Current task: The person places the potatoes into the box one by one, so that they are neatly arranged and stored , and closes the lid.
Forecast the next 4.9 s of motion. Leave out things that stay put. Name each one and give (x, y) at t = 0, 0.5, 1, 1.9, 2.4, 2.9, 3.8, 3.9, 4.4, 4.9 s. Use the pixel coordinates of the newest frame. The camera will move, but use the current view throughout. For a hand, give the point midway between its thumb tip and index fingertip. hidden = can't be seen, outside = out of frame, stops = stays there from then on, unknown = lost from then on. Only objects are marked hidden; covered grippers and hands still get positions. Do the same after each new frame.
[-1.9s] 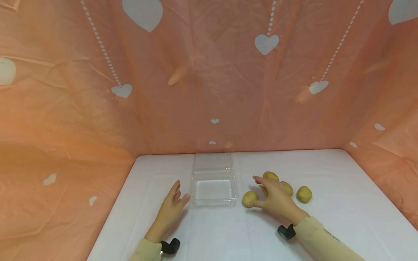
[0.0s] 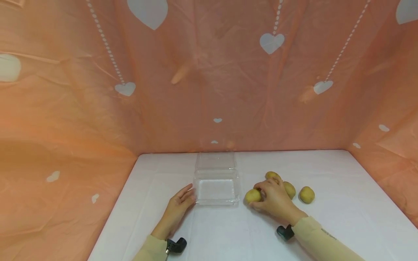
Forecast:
small yellow potato: (253, 196) (256, 186) (242, 178) (215, 183) (213, 190) (209, 183) stops
right hand: (250, 198) (253, 187) (238, 180) (211, 185) (211, 191) (208, 184) (205, 183) (206, 183) (225, 175) (258, 183)

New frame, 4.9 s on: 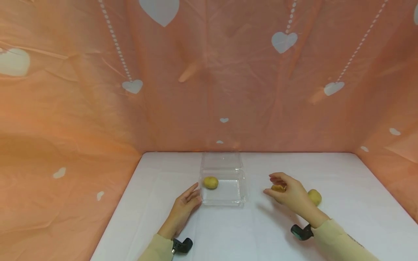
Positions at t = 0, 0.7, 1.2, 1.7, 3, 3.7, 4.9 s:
small round potato: (314, 197) (314, 197) (314, 197) (313, 198) (311, 185) (278, 174) (229, 179)
right hand: (264, 184) (301, 190) (310, 191) (311, 193) (307, 184) (275, 173) (225, 179)

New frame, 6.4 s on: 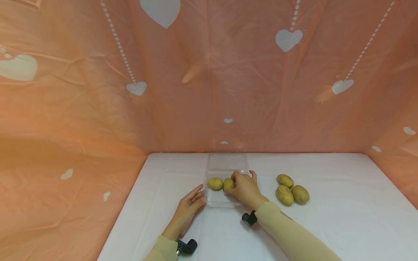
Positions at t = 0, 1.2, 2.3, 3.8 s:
right hand: (226, 186) (249, 175) (294, 185) (297, 194)

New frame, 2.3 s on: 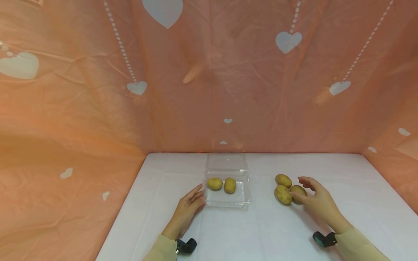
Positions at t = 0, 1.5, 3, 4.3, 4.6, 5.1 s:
brownish round potato: (298, 194) (300, 194) (276, 179) (240, 184) stops
right hand: (293, 185) (295, 194) (271, 178) (234, 184) stops

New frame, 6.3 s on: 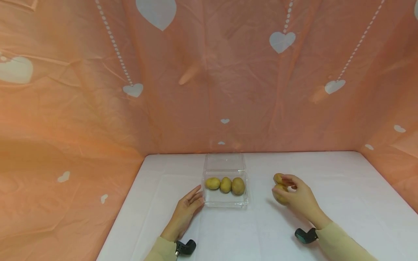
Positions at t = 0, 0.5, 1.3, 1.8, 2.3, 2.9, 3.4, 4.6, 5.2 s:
long spotted potato: (281, 194) (281, 194) (280, 193) (280, 193) (281, 193) (276, 195) (268, 183) (213, 194) (214, 196)
right hand: (275, 182) (283, 189) (279, 191) (279, 191) (280, 192) (273, 194) (264, 182) (210, 193) (213, 194)

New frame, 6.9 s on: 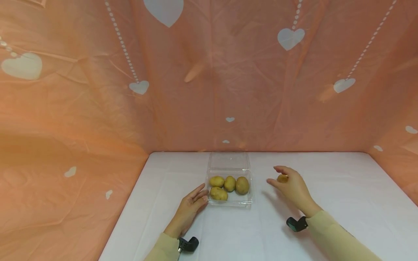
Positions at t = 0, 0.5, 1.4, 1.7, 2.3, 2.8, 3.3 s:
oval yellow potato: (283, 179) (283, 179) (285, 182) (285, 181) (287, 181) (282, 177) (261, 178)
right hand: (268, 174) (278, 175) (282, 180) (282, 180) (284, 180) (279, 176) (258, 178)

